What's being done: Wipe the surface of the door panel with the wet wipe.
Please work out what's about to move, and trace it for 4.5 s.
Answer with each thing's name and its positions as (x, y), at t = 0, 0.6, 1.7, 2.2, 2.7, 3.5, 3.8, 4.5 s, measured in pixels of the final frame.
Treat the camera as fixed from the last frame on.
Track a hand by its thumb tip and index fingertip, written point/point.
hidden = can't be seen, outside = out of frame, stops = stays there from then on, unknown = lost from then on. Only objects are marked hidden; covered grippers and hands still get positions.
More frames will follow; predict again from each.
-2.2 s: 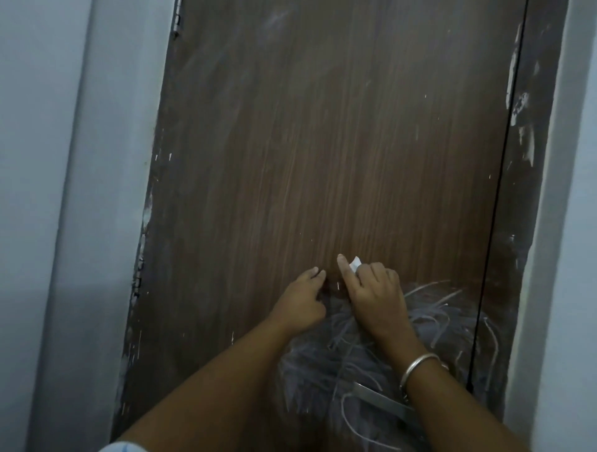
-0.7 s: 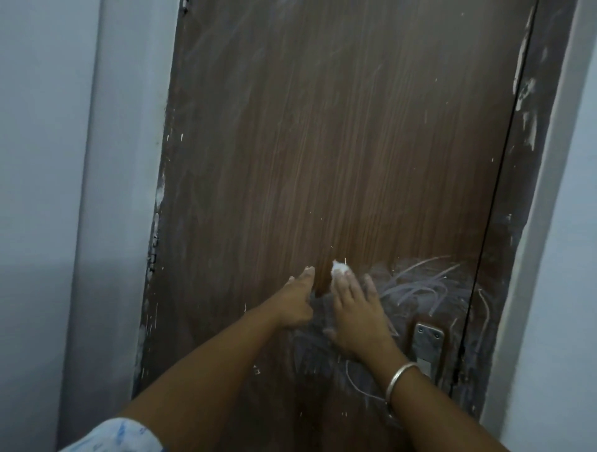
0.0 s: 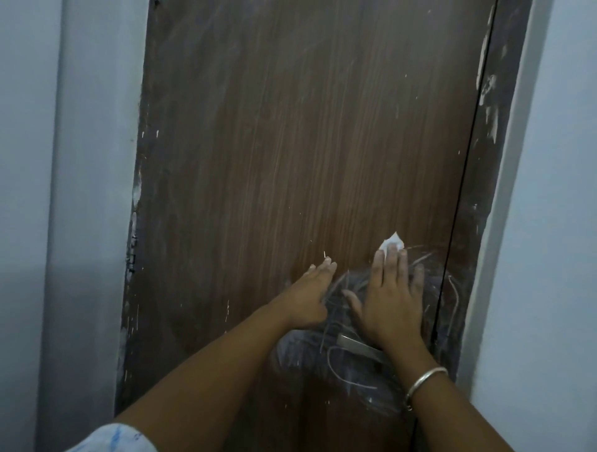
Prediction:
white wet wipe: (392, 244) (390, 247) (418, 258) (371, 258) (413, 262) (464, 278) (451, 282) (376, 269)
left hand: (321, 306)/(331, 260) (343, 301)/(353, 252) (360, 290)/(371, 239) (348, 275)/(362, 236) (351, 287)/(364, 235) (347, 286)/(362, 239) (348, 287)/(362, 239) (321, 273)/(355, 245)
right hand: (345, 289)/(382, 248) (351, 299)/(381, 253) (365, 305)/(407, 263) (333, 305)/(361, 254) (350, 301)/(400, 263) (395, 302)/(452, 286) (371, 303)/(433, 280) (322, 308)/(373, 267)

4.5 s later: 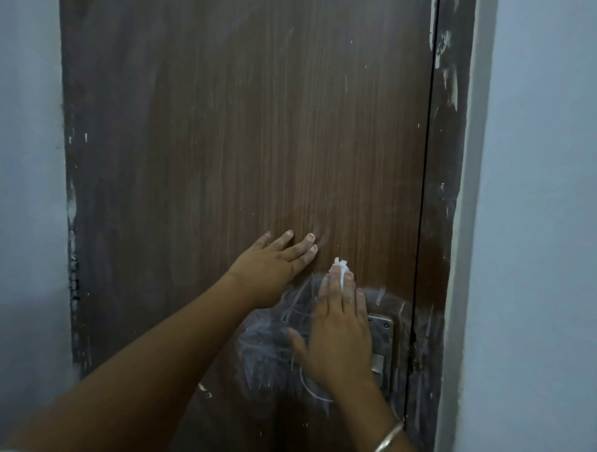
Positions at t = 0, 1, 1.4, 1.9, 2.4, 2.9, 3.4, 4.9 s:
white wet wipe: (340, 268) (290, 275) (307, 276) (335, 296) (373, 296) (378, 299) (393, 306) (428, 331)
left hand: (281, 279)/(317, 242) (271, 275)/(309, 246) (271, 278)/(309, 245) (280, 288)/(306, 249) (287, 300)/(308, 252) (331, 301)/(361, 257) (331, 305)/(361, 259) (330, 313)/(355, 263)
right hand: (283, 321)/(336, 267) (256, 337)/(283, 288) (265, 327)/(295, 279) (342, 302)/(338, 284) (374, 302)/(376, 293) (364, 304)/(370, 296) (336, 354)/(372, 314) (363, 362)/(417, 329)

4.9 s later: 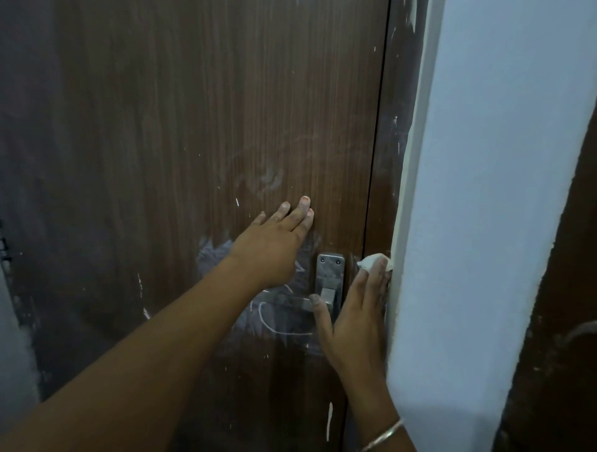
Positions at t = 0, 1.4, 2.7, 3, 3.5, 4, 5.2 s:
white wet wipe: (375, 264) (353, 359) (350, 284) (350, 266) (345, 322) (353, 288) (340, 341)
left hand: (285, 254)/(310, 204) (306, 305)/(313, 299) (313, 309)/(313, 306) (316, 308)/(313, 306) (304, 312)/(315, 282) (289, 344)/(286, 292) (280, 396)/(276, 344)
right hand: (315, 295)/(366, 263) (303, 393)/(348, 358) (313, 321)/(345, 278) (313, 307)/(344, 266) (300, 365)/(332, 317) (316, 321)/(347, 284) (292, 381)/(328, 345)

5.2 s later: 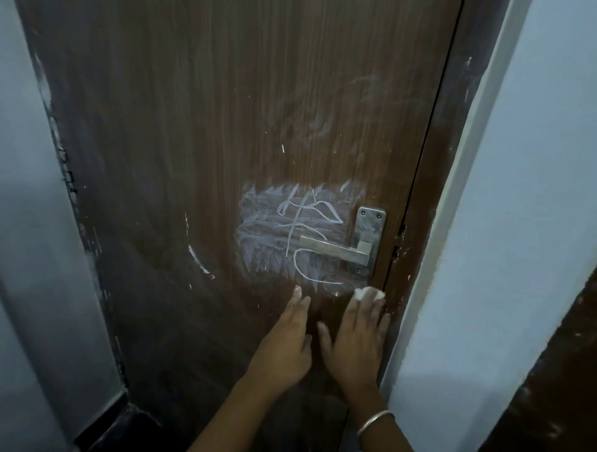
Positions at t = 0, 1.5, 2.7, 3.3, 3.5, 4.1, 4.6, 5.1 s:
white wet wipe: (368, 294) (309, 282) (278, 262) (259, 241) (247, 252) (233, 265) (245, 192) (251, 182)
left hand: (310, 332)/(309, 287) (284, 330)/(281, 288) (244, 318)/(244, 273) (221, 314)/(224, 271) (215, 312)/(218, 269) (210, 308)/(209, 265) (208, 307)/(211, 260) (208, 301)/(212, 253)
right hand: (320, 323)/(357, 296) (305, 338)/(307, 287) (276, 315)/(275, 266) (248, 297)/(255, 246) (247, 313)/(235, 261) (237, 321)/(223, 267) (227, 263)/(234, 198) (233, 252)/(241, 184)

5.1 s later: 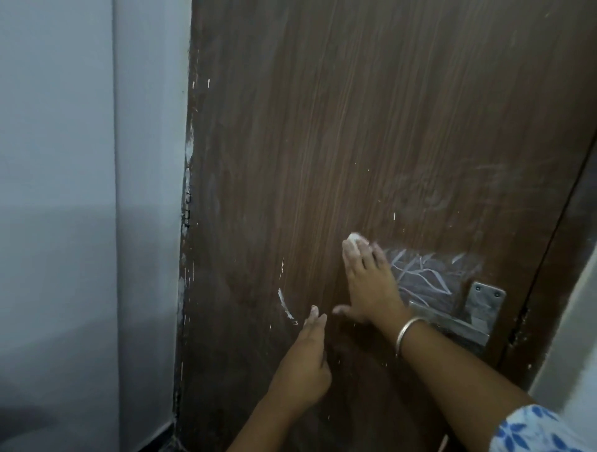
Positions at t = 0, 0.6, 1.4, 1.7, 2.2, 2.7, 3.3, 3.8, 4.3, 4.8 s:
white wet wipe: (356, 241) (366, 260) (451, 259) (437, 252) (486, 259) (396, 246) (410, 258) (453, 189) (458, 272) (450, 272)
left hand: (317, 352)/(322, 305) (330, 352)/(334, 302) (338, 346)/(347, 295) (354, 342)/(360, 292) (383, 338)/(393, 291) (375, 322)/(376, 275) (369, 325)/(371, 278) (364, 293)/(368, 243) (355, 317)/(360, 266) (384, 323)/(387, 273)
right hand: (331, 305)/(347, 243) (345, 329)/(356, 265) (410, 303)/(434, 260) (384, 303)/(415, 249) (392, 294)/(451, 250) (372, 285)/(374, 247) (368, 309)/(393, 255) (386, 238)/(426, 189) (444, 310)/(444, 300) (464, 294)/(461, 287)

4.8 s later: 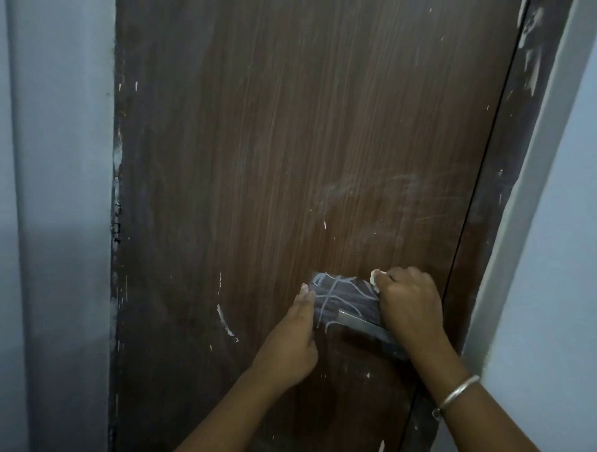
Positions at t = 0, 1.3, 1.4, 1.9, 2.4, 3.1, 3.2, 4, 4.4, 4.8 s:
white wet wipe: (377, 279) (387, 292) (395, 292) (383, 296) (382, 295) (351, 284) (348, 282) (305, 274) (322, 284) (324, 280)
left hand: (313, 336)/(316, 283) (383, 292)/(396, 272) (392, 293)/(403, 279) (383, 294)/(387, 293) (375, 293)/(379, 293) (347, 288)/(352, 284) (344, 285)/(347, 283) (303, 277)/(308, 271) (317, 288)/(322, 283) (324, 283)/(326, 276)
right hand: (389, 299)/(386, 293) (383, 293)/(388, 280) (382, 299)/(399, 285) (399, 319)/(402, 320) (398, 322)/(398, 322) (396, 325)/(395, 318) stops

